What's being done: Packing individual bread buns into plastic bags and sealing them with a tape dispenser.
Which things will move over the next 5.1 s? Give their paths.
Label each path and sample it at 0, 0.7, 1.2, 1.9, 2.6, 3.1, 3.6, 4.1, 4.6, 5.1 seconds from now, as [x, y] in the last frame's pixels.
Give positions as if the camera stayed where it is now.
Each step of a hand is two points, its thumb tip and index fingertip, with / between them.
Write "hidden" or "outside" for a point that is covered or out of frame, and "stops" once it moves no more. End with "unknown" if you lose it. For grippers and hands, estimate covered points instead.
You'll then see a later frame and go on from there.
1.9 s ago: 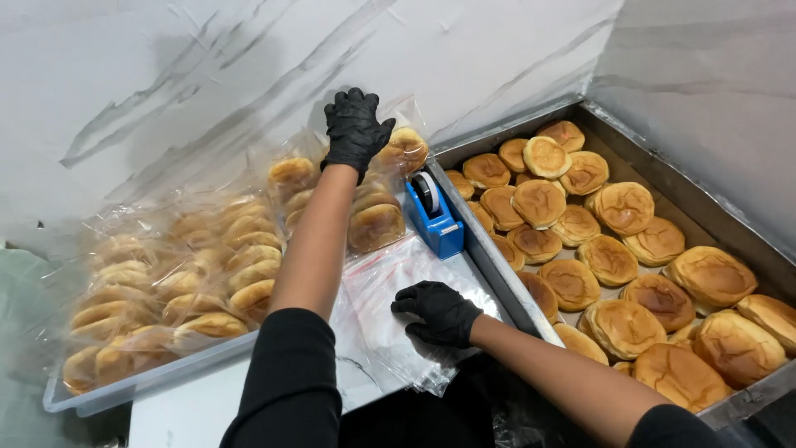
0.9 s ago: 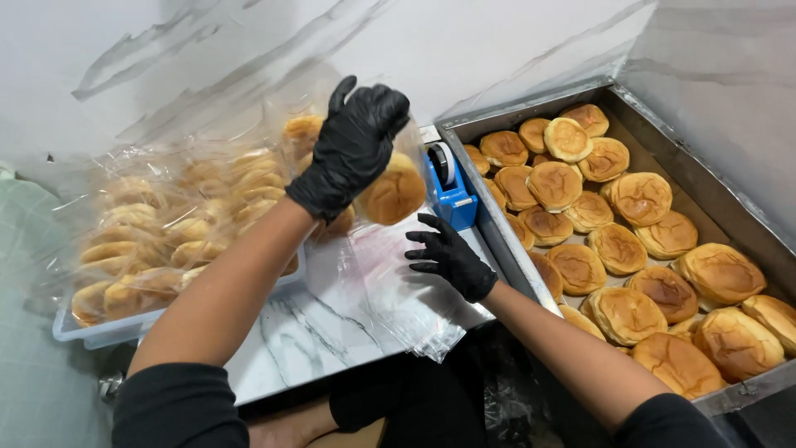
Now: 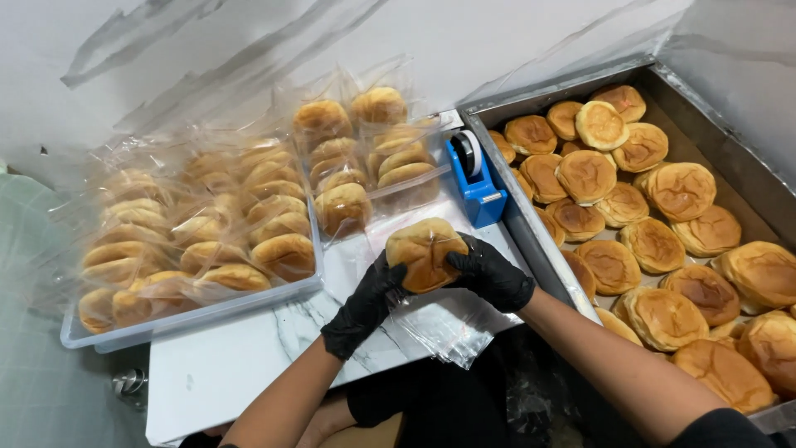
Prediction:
bun in clear plastic bag: [427, 255] [435, 272] [416, 246] [398, 229] [408, 237] [425, 247] [439, 226] [435, 229] [431, 239] [424, 251]
left hand: [417, 258]/[413, 232] [428, 280]/[427, 241] [405, 250]/[403, 221] [381, 241]/[378, 213] [394, 249]/[389, 218] [410, 253]/[409, 229] [397, 252]/[391, 245] [404, 258]/[400, 258] [389, 246]/[390, 247] [416, 258]/[412, 237]
right hand: [436, 254]/[431, 233] [475, 214]/[473, 218] [460, 231]/[459, 230] [460, 231]/[462, 234] [460, 225]/[456, 217] [439, 243]/[437, 233] [454, 222]/[457, 221] [444, 223]/[445, 216] [439, 232]/[442, 219] [431, 244]/[432, 229]

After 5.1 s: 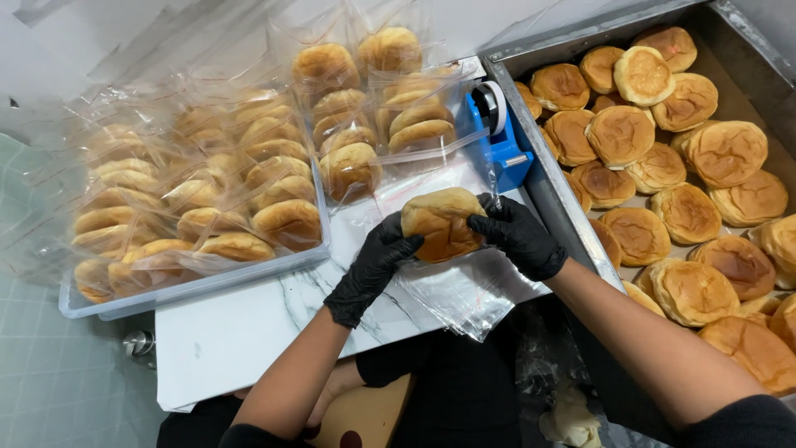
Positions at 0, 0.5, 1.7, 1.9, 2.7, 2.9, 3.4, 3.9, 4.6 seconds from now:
bun in clear plastic bag: [443, 224] [454, 236] [451, 234] [451, 238] [451, 251] [452, 252] [452, 249] [453, 263] [447, 255]
left hand: [435, 233]/[430, 209] [446, 247]/[439, 219] [441, 237]/[434, 219] [430, 223]/[434, 213] [431, 221]/[439, 216] [429, 220]/[439, 217] [423, 216]/[436, 215] [429, 222]/[445, 220] [419, 218]/[435, 209]
right hand: [452, 217]/[453, 200] [462, 215]/[462, 206] [479, 195]/[476, 193] [477, 200]/[477, 196] [469, 211]/[472, 202] [470, 210]/[472, 201] [480, 199]/[478, 196] [469, 216]/[468, 201] [473, 210]/[475, 207]

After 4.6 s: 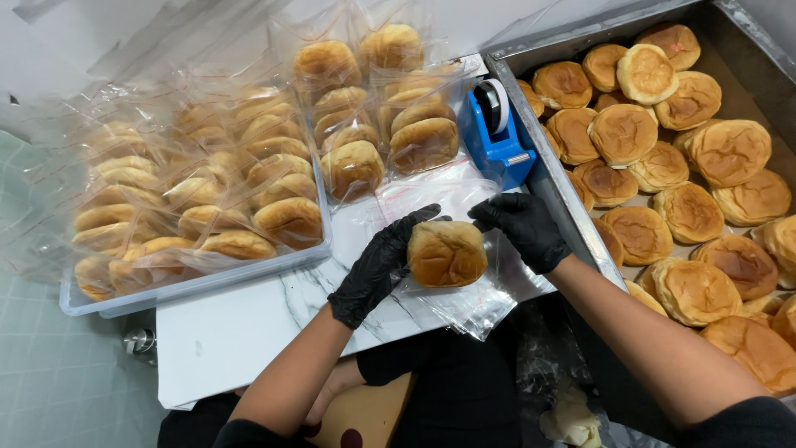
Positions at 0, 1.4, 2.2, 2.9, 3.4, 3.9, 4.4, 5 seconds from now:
bun in clear plastic bag: [446, 253] [426, 236] [441, 252] [439, 248] [437, 247] [441, 243] [447, 235] [448, 232]
left hand: [419, 216]/[435, 207] [405, 214]/[421, 193] [414, 212]/[432, 202] [406, 209]/[426, 198] [405, 207]/[427, 197] [391, 205]/[409, 189] [405, 216]/[383, 183] [404, 218]/[400, 190]
right hand: [474, 208]/[475, 205] [468, 210]/[465, 204] [502, 176]/[494, 175] [489, 184]/[478, 181] [445, 253]/[443, 211] [444, 249]/[447, 213] [453, 231]/[457, 202] [454, 227]/[458, 198]

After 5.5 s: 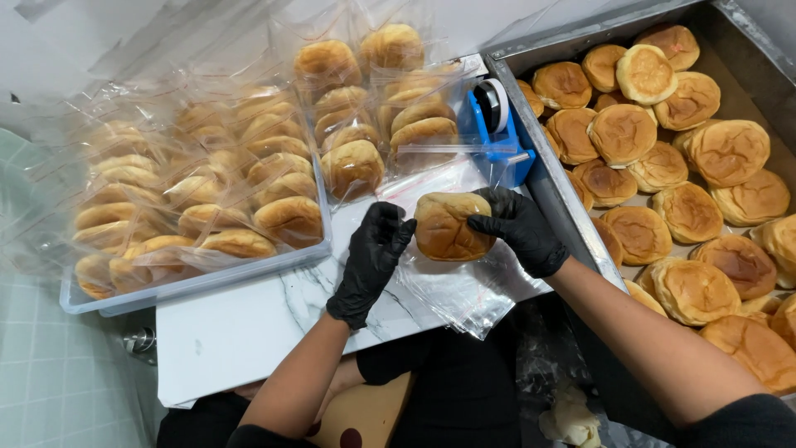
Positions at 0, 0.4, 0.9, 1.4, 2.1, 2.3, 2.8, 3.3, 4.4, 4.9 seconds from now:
bun in clear plastic bag: [453, 227] [452, 222] [461, 211] [453, 223] [453, 219] [478, 204] [530, 5] [459, 34] [466, 36] [466, 36]
left hand: [412, 223]/[401, 212] [399, 219]/[402, 223] [408, 220]/[407, 211] [439, 243]/[436, 223] [443, 241]/[438, 216] [443, 250]/[444, 225] [432, 242]/[441, 234] [432, 238]/[439, 231] [420, 236]/[429, 221] [399, 252]/[395, 239]
right hand: [456, 220]/[462, 194] [456, 217]/[464, 192] [463, 202]/[471, 179] [457, 211]/[461, 189] [466, 216]/[467, 195] [484, 200]/[505, 202] [558, 8]/outside [483, 27]/[485, 7] [508, 155]/[498, 145] [454, 217]/[442, 204]

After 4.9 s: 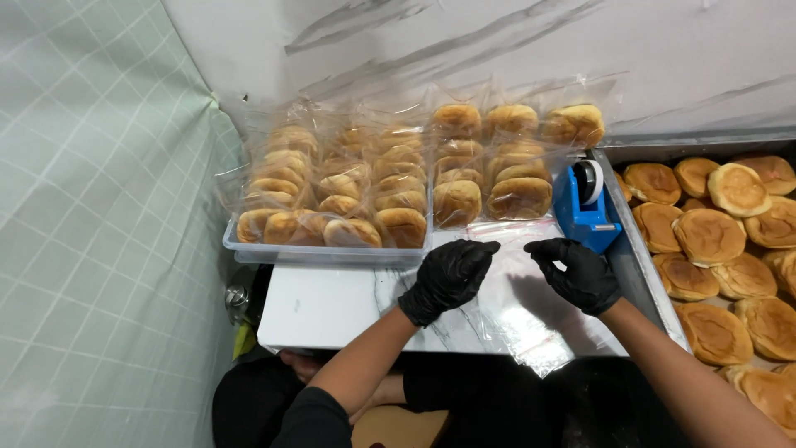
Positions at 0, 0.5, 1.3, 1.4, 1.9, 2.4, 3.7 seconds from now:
bun in clear plastic bag: [399, 228] [399, 228] [399, 228] [399, 228] [399, 228] [399, 228] [452, 242]
left hand: [491, 263]/[493, 250] [435, 240]/[449, 221] [357, 238]/[337, 208] [354, 224]/[313, 192] [319, 206]/[322, 206] [399, 215]/[401, 189] [452, 206]/[456, 196]
right hand: [535, 258]/[528, 244] [521, 264]/[517, 254] [520, 265]/[512, 255] [522, 265]/[511, 256] [521, 263]/[510, 254] [521, 262]/[511, 255] [526, 276]/[500, 228]

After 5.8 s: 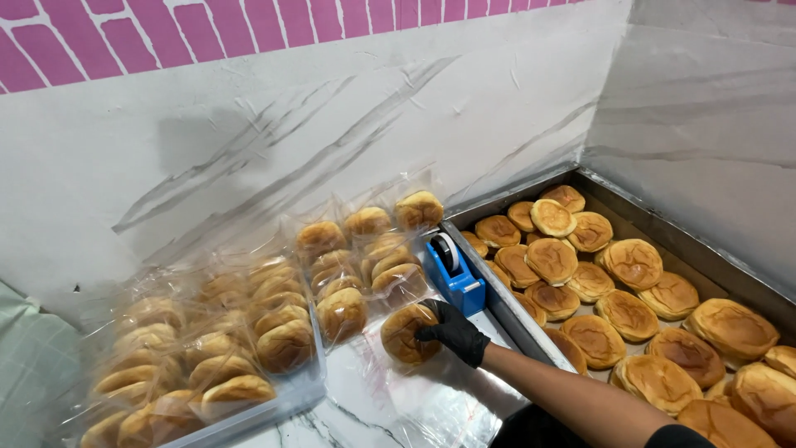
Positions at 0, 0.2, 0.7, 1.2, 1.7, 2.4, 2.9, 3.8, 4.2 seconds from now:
bun in clear plastic bag: [410, 333] [411, 336] [420, 328] [414, 332] [389, 322] [410, 337] [432, 325] [430, 329] [423, 341]
right hand: [407, 336]/[409, 308] [411, 337]/[413, 311] [427, 325]/[416, 306] [414, 321]/[413, 299] [429, 323]/[424, 308] [419, 312]/[414, 313] [459, 282]/[452, 286] [445, 290]/[436, 296] [439, 297]/[432, 302]

